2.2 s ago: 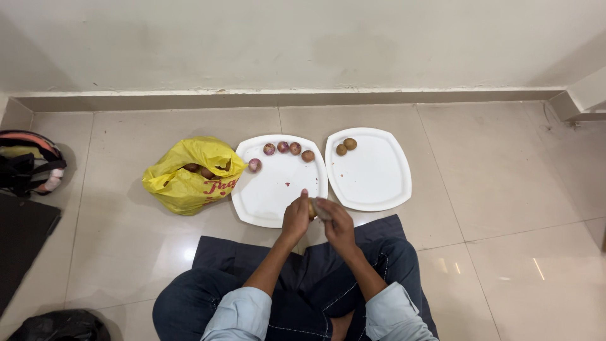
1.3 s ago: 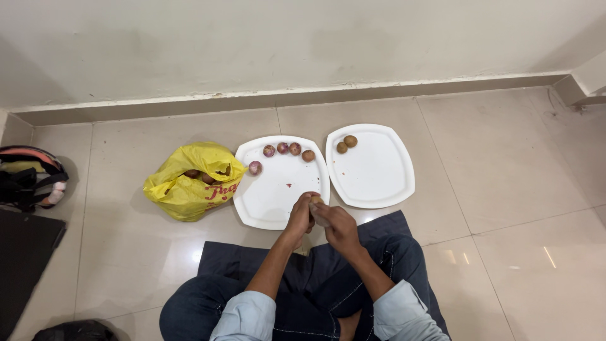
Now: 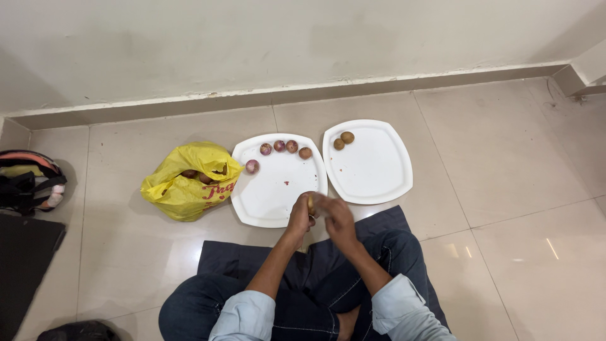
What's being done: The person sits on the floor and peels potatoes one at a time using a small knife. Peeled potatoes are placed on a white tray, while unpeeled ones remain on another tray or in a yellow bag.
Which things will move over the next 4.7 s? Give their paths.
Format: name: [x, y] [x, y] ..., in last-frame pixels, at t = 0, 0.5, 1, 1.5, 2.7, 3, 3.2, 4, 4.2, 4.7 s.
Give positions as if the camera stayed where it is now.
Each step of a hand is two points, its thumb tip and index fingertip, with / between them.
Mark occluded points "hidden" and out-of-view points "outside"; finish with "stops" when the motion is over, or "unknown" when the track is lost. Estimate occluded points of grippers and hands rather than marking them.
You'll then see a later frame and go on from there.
left hand: [302, 196]/[317, 201] [303, 190]/[311, 208] [305, 191]/[312, 208] [302, 192]/[312, 205] [306, 194]/[316, 203] [302, 194]/[308, 211] [300, 192]/[312, 211] [303, 193]/[315, 202] [303, 193]/[316, 197] [307, 193]/[307, 197]

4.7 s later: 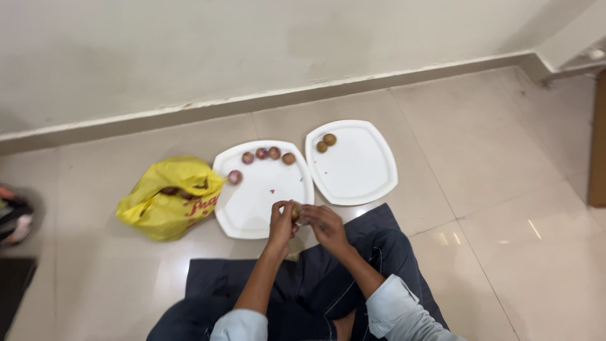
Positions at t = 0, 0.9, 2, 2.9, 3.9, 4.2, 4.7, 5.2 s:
left hand: [291, 201]/[292, 204] [291, 199]/[293, 206] [292, 202]/[296, 204] [293, 200]/[302, 210] [291, 201]/[301, 211] [293, 202]/[301, 217] [292, 201]/[299, 218] [287, 204]/[302, 207]
right hand: [309, 218]/[300, 209] [310, 216]/[302, 205] [308, 221]/[300, 216] [313, 216]/[304, 208] [308, 222]/[302, 209] [310, 220]/[302, 205] [313, 215]/[310, 199] [312, 219]/[306, 205]

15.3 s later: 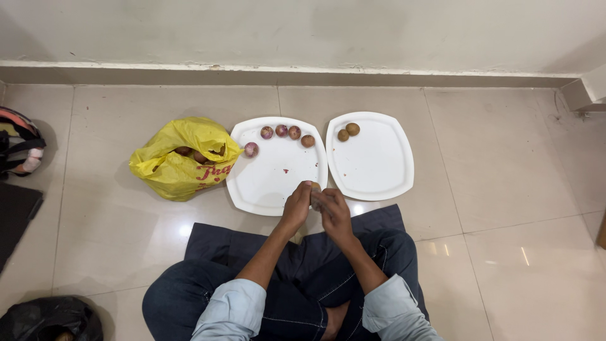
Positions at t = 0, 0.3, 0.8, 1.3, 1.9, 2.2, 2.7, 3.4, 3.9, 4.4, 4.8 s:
small grey scraping tool: [317, 199] [318, 201] [319, 195] [320, 196] [324, 195] [315, 201] [329, 194] [329, 195] [323, 203] [324, 196] [329, 195]

